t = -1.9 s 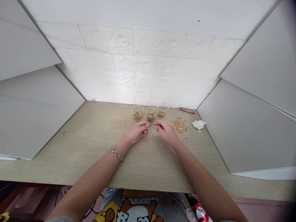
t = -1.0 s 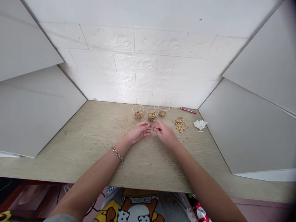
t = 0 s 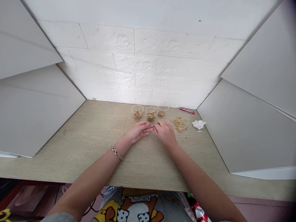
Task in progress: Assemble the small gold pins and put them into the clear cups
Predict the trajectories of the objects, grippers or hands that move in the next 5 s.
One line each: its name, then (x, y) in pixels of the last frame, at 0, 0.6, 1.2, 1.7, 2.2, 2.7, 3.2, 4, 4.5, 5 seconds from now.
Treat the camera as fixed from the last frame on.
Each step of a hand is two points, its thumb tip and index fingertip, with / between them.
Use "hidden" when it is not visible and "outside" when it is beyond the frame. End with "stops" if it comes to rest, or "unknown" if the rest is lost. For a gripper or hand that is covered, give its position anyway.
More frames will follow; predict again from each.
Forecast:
small gold pin: (153, 126) (154, 128) (153, 126) (154, 126) (154, 126) (152, 128) (159, 122) (152, 126) stops
right hand: (156, 127)/(155, 130) (155, 130)/(155, 129) (154, 125)/(154, 126) (155, 126)/(154, 126) (155, 126)/(154, 126) (155, 127)/(154, 128) (161, 123)/(158, 127) (155, 127)/(154, 129) stops

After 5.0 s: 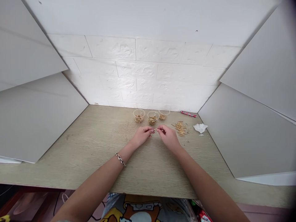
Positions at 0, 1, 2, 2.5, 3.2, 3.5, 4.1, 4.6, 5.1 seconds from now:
left hand: (155, 131)/(156, 131) (154, 132)/(156, 134) (151, 134)/(153, 137) stops
right hand: (158, 130)/(157, 131) (158, 132)/(156, 134) (156, 134)/(154, 136) stops

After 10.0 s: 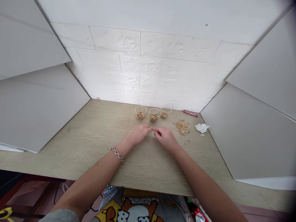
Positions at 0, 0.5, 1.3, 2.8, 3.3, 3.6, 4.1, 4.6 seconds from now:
left hand: (150, 133)/(153, 132) (150, 133)/(153, 130) (154, 129)/(156, 132) (151, 126)/(152, 131) (151, 126)/(152, 131) (153, 130)/(154, 128) (156, 131)/(156, 135) (156, 130)/(156, 135)
right hand: (157, 133)/(154, 135) (156, 132)/(153, 133) (159, 124)/(155, 126) (159, 126)/(157, 127) (158, 127)/(158, 130) (157, 126)/(159, 130) (158, 125)/(157, 129) (158, 125)/(160, 131)

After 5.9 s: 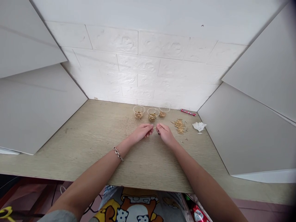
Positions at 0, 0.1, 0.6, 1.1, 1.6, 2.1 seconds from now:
small gold pin: (155, 128) (153, 128) (152, 128) (152, 128) (153, 128) (180, 124)
left hand: (154, 126)/(153, 133) (152, 123)/(151, 132) (149, 121)/(153, 130) (150, 126)/(150, 131) (152, 126)/(151, 132) (155, 131)/(156, 132)
right hand: (157, 125)/(158, 132) (155, 126)/(157, 134) (157, 129)/(159, 135) (155, 129)/(155, 133) (156, 131)/(156, 133) (183, 125)/(181, 129)

